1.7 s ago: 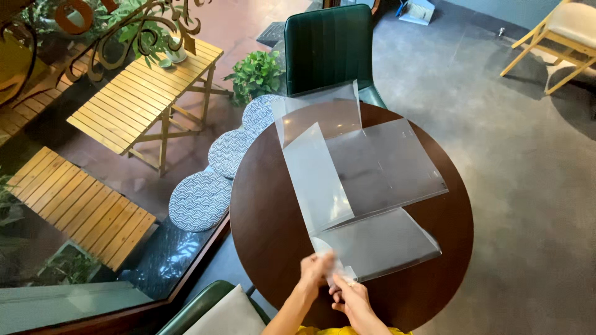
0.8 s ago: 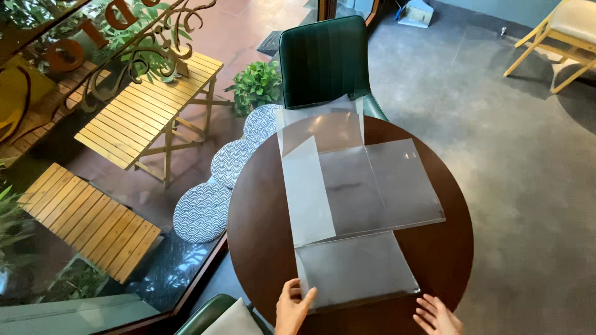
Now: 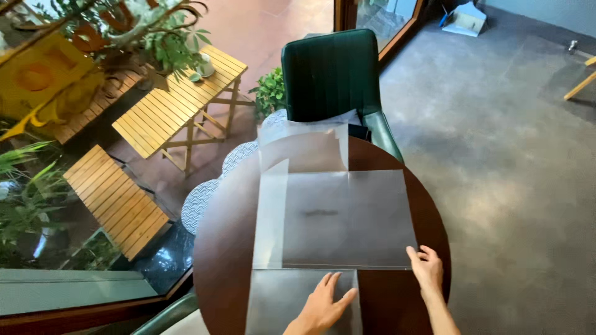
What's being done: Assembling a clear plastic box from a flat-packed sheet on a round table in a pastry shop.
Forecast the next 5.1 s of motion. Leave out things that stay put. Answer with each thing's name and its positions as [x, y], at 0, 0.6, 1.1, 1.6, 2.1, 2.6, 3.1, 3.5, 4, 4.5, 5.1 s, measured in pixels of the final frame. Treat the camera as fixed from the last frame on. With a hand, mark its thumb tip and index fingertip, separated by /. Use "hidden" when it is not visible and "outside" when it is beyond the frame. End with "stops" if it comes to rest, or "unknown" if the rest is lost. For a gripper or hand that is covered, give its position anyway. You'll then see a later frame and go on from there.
clear plastic box sheet: [315, 218] [337, 226] [340, 219] [333, 217] [336, 209] stops
left hand: [353, 294]/[338, 274] [370, 305]/[369, 255] [374, 307]/[378, 261] [366, 312]/[366, 291] [345, 257]/[341, 232] [339, 258]/[335, 232] [337, 257]/[334, 231] [335, 250]/[343, 235] [329, 258]/[346, 240] [333, 256]/[341, 241] [330, 258]/[347, 240]
right hand: [412, 249]/[420, 248] [431, 284]/[434, 289] [372, 230]/[374, 209] [346, 224]/[345, 204] [341, 221]/[340, 199] [337, 219]/[335, 201] [352, 186]/[356, 193] [350, 188]/[354, 192] [343, 218]/[347, 228] [337, 232]/[343, 244] [370, 191]/[373, 201]

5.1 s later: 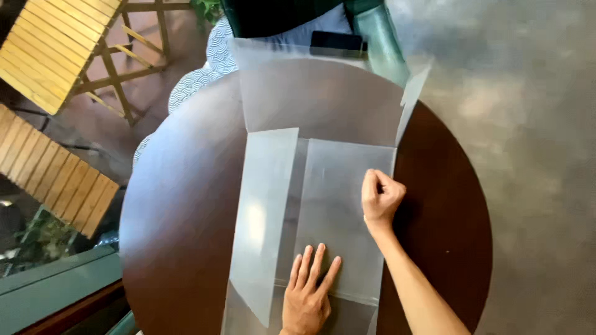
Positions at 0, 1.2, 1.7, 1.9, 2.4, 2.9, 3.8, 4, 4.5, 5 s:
left hand: [315, 286]/[339, 258] [329, 289]/[340, 259] stops
right hand: [373, 174]/[379, 195] [351, 199]/[374, 230] [344, 258]/[361, 310] [342, 216]/[353, 272] [341, 155]/[365, 207] [327, 235]/[355, 282] [336, 232]/[365, 286] [339, 171]/[365, 227] [328, 236]/[361, 287] [345, 148]/[369, 207]

